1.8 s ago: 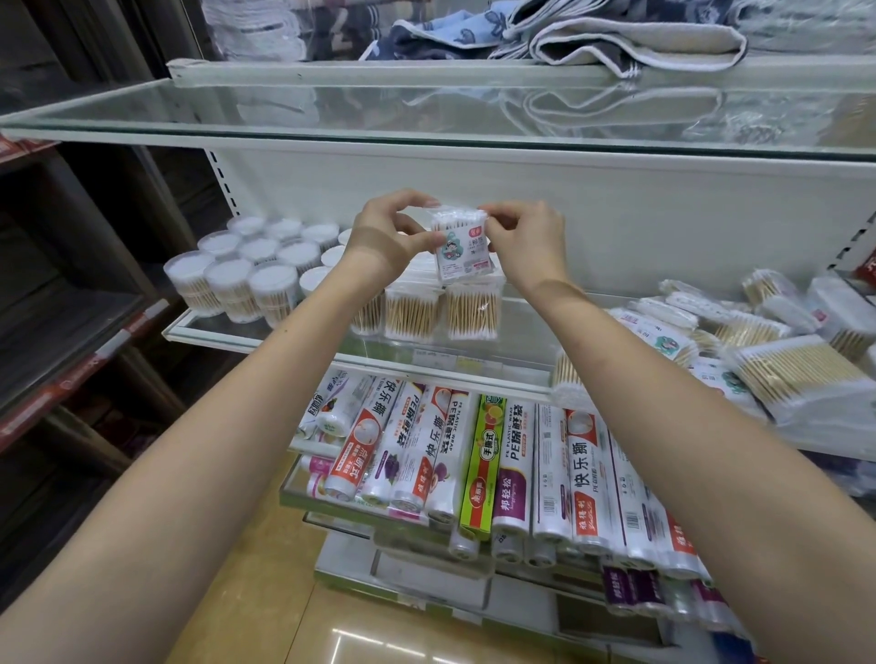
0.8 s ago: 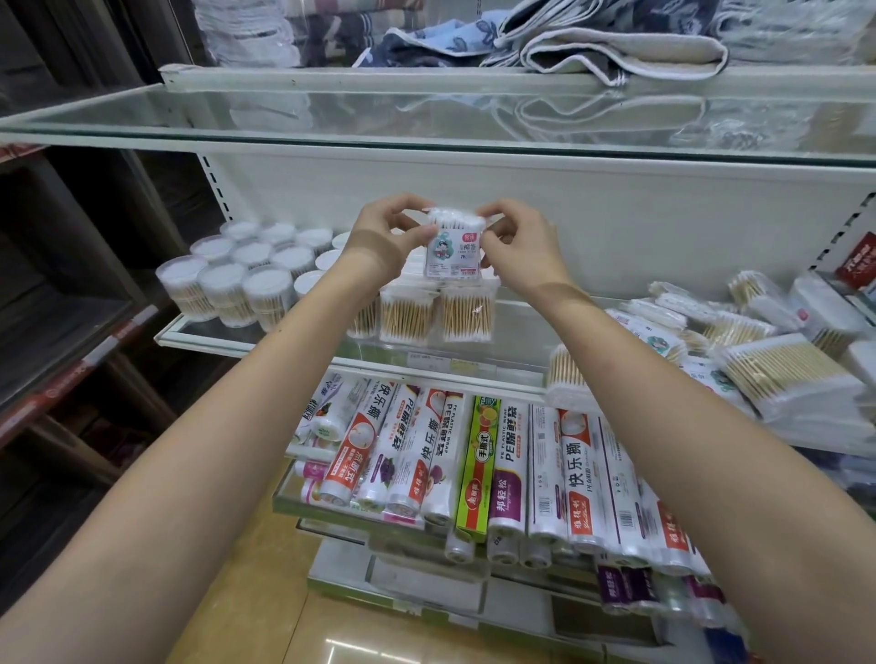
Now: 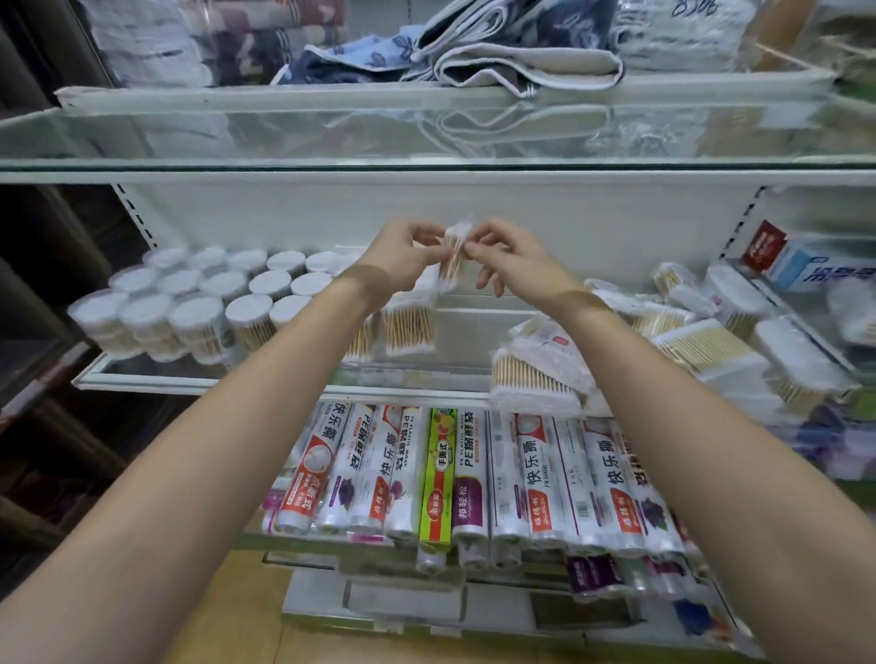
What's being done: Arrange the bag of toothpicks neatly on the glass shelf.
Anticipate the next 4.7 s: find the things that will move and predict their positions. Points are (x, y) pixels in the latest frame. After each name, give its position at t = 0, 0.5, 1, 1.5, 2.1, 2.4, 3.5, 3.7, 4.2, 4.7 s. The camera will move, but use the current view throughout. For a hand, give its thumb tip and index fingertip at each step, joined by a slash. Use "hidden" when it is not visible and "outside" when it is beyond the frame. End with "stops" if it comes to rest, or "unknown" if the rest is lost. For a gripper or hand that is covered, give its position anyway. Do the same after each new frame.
small clear bag of cotton-tipped sticks: (453, 255) (475, 269) (468, 262) (462, 271) stops
small clear bag of cotton-tipped sticks: hidden hidden hidden hidden hidden (577, 278) (556, 269) (558, 270) (546, 270) (548, 279)
left hand: (447, 248)/(449, 237) (467, 249)/(463, 250) (435, 243)/(450, 242) (435, 251)/(444, 254) (569, 283)/(569, 282) (566, 283)/(570, 265) (526, 278)/(536, 283) (532, 276)/(536, 277) (520, 282)/(525, 282) (525, 294)/(530, 289)
right hand: (466, 247)/(465, 250) (506, 266)/(490, 262) (465, 268)/(484, 275) (477, 282)/(485, 279) (599, 291)/(610, 284) (588, 277)/(584, 267) (573, 273)/(578, 273) (576, 275)/(584, 273) (575, 280)/(570, 268) (571, 286)/(575, 286)

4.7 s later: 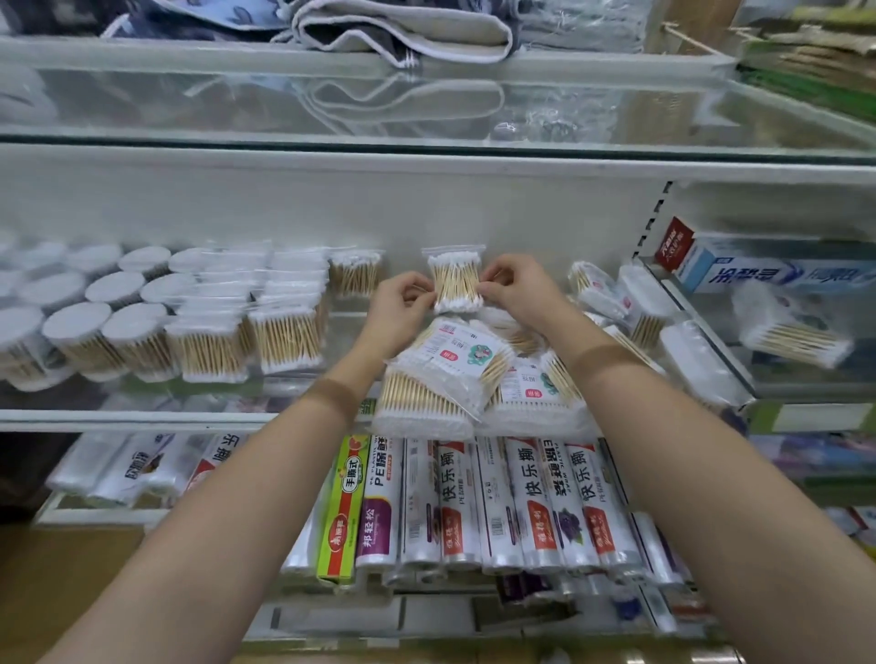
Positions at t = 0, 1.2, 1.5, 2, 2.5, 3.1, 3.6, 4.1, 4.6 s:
small clear bag of cotton-tipped sticks: (454, 279) (445, 283) (440, 280) (456, 282) (446, 281) (450, 285) (451, 286) (444, 280) (418, 272)
left hand: (431, 295)/(436, 291) (424, 295)/(428, 292) (421, 291)/(424, 289) (431, 292)/(428, 275) (430, 298)/(427, 290) (434, 298)/(428, 298) (434, 298)/(429, 297) (433, 294)/(431, 294) (390, 261)/(396, 258)
right hand: (479, 287)/(485, 287) (477, 287)/(479, 289) (474, 287)/(477, 286) (463, 282)/(466, 292) (464, 282)/(469, 286) (474, 285)/(478, 290) (483, 286)/(476, 293) (481, 275)/(473, 286) (457, 262)/(449, 270)

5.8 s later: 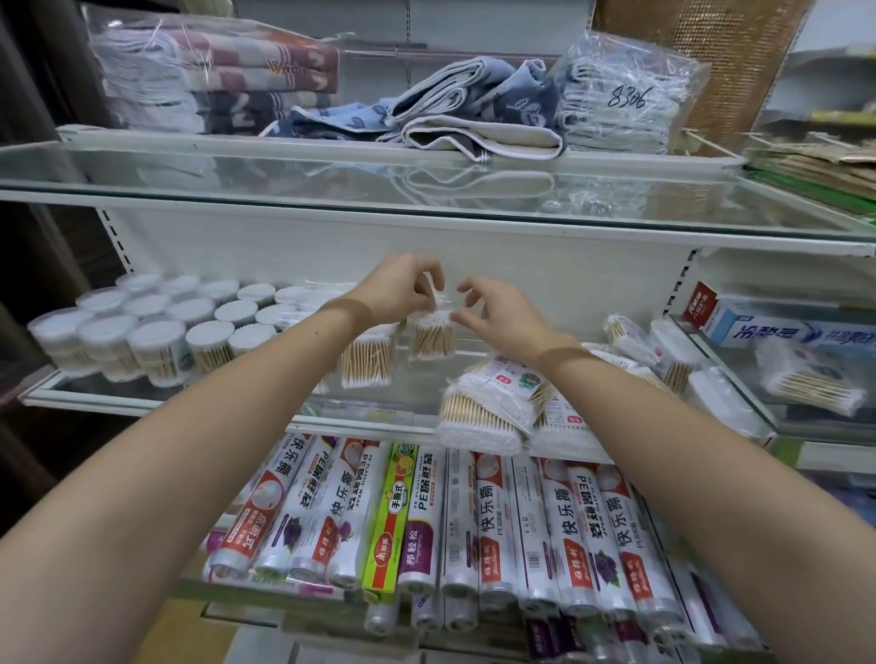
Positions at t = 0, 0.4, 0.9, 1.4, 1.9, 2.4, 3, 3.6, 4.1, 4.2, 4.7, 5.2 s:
small clear bag of cotton-tipped sticks: (433, 333) (438, 329) (423, 314) (417, 322) stops
small clear bag of cotton-tipped sticks: (628, 337) (628, 337) (628, 337) (628, 337) (613, 325) (533, 330) (448, 318) (447, 317) (445, 326) (450, 322) stops
left hand: (426, 304)/(436, 295) (409, 301)/(421, 302) (401, 290)/(409, 294) (451, 286)/(453, 284) (566, 328)/(567, 329) (517, 320)/(517, 312) (451, 291)/(448, 278) (440, 280)/(434, 287) (453, 275)/(448, 289) (442, 280)/(443, 286) (439, 290)/(442, 287) (430, 288)/(434, 286)
right hand: (452, 312)/(457, 294) (455, 306)/(458, 311) (445, 301)/(449, 302) (468, 298)/(480, 294) (624, 330)/(624, 330) (542, 299)/(541, 309) (477, 294)/(476, 295) (459, 284)/(462, 282) (464, 286)/(460, 300) (459, 285)/(461, 299) (462, 292)/(458, 284) (466, 292)/(467, 291)

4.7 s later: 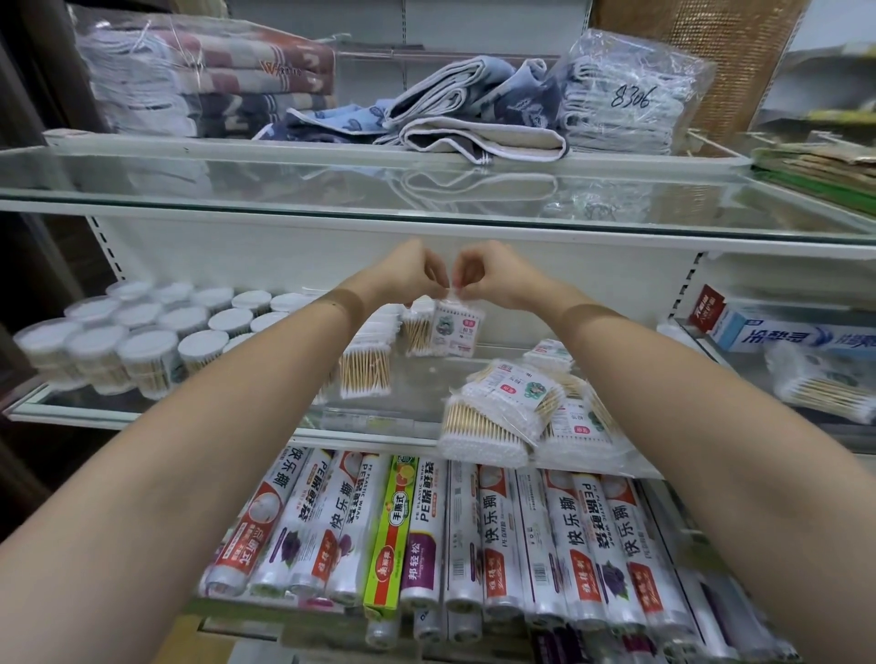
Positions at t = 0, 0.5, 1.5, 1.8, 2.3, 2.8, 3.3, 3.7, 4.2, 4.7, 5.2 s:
small clear bag of cotton-tipped sticks: (456, 327) (449, 326) (457, 327) (461, 327) (454, 331) (448, 343) (441, 335) (445, 337) (450, 334) (432, 335) (426, 338)
left hand: (440, 296)/(443, 293) (431, 294)/(435, 293) (433, 297)/(434, 296) (434, 297)/(434, 297) (431, 292)/(438, 296) (441, 304)/(425, 306) (410, 297)/(423, 297) (430, 305)/(439, 304) (438, 301)/(437, 303) (423, 306)/(428, 291) (425, 332)/(419, 318)
right hand: (463, 298)/(459, 290) (468, 297)/(469, 297) (477, 294)/(474, 295) (479, 295)/(475, 296) (470, 300)/(473, 302) (456, 308)/(456, 311) (452, 297)/(456, 301) (452, 299)/(461, 300) (480, 296)/(476, 305) (448, 312)/(449, 307) (449, 316)/(450, 318)

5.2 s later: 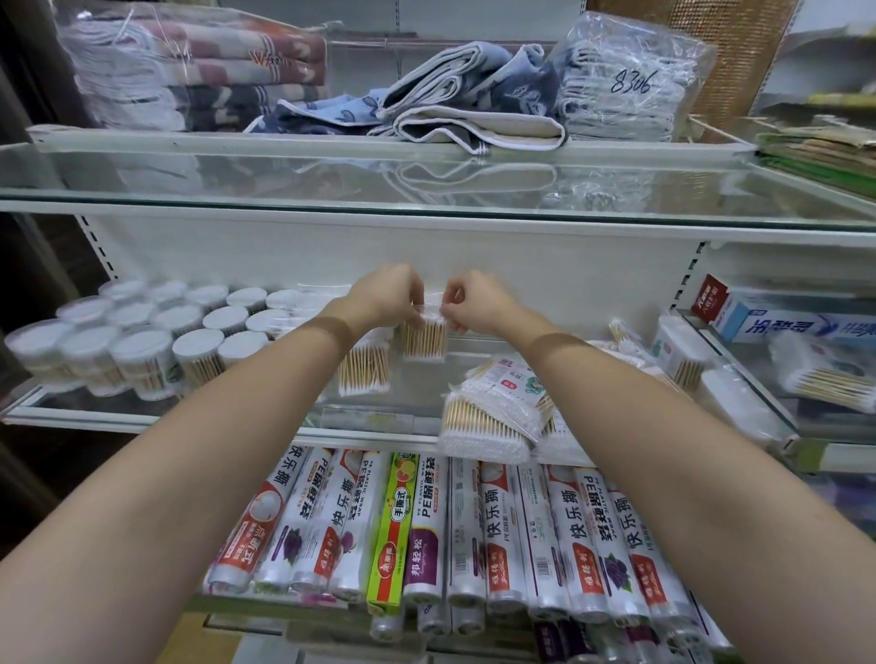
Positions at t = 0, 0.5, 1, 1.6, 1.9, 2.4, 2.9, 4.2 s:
small clear bag of cotton-tipped sticks: (547, 353) (547, 353) (547, 353) (556, 338) (546, 331) (523, 326) (496, 298) (462, 342)
left hand: (423, 328)/(417, 313) (418, 324)/(411, 308) (490, 304)/(492, 303) (543, 346)/(532, 339) (523, 346)/(521, 317) (496, 310)/(496, 299) (459, 281)/(459, 288) (449, 308)/(436, 303)
right hand: (447, 310)/(448, 312) (434, 318)/(443, 305) (525, 314)/(519, 309) (562, 343)/(570, 324) (561, 318)/(559, 316) (531, 310)/(535, 299) (516, 297)/(521, 305) (458, 298)/(461, 288)

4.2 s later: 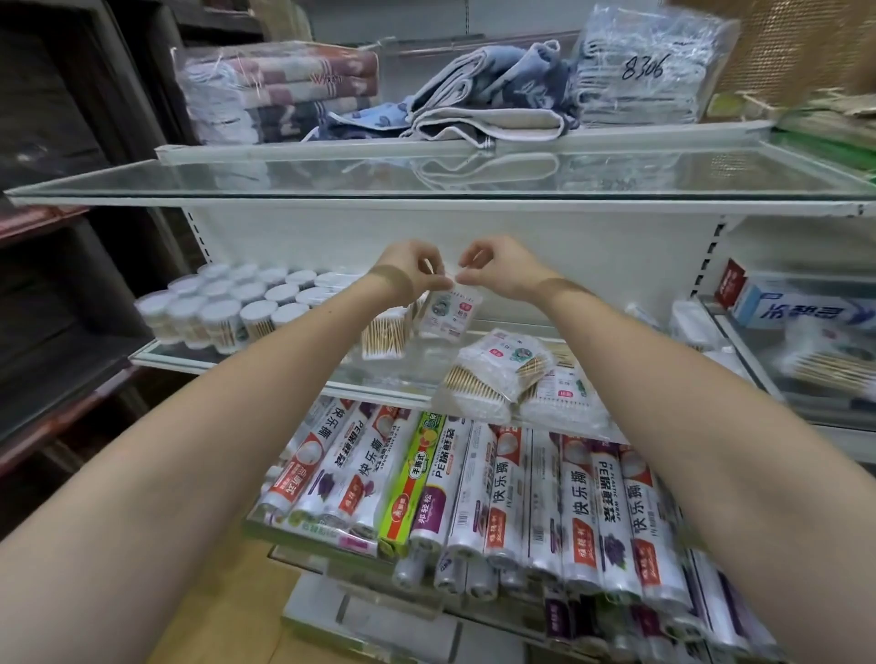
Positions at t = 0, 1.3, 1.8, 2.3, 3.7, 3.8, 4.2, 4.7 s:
small clear bag of cotton-tipped sticks: (448, 311) (460, 316) (471, 308) (451, 308) (417, 305) stops
left hand: (449, 285)/(438, 280) (438, 287)/(434, 291) (440, 263)/(444, 268) (441, 289)/(433, 281) (515, 292)/(511, 292) (536, 294)/(535, 296) (579, 329)/(582, 329) (576, 321)/(591, 316)
right hand: (458, 276)/(462, 268) (472, 282)/(485, 275) (460, 281)/(474, 297) (454, 280)/(455, 278) (550, 307)/(549, 307) (574, 316)/(574, 314) (614, 317)/(609, 322) (609, 318)/(602, 311)

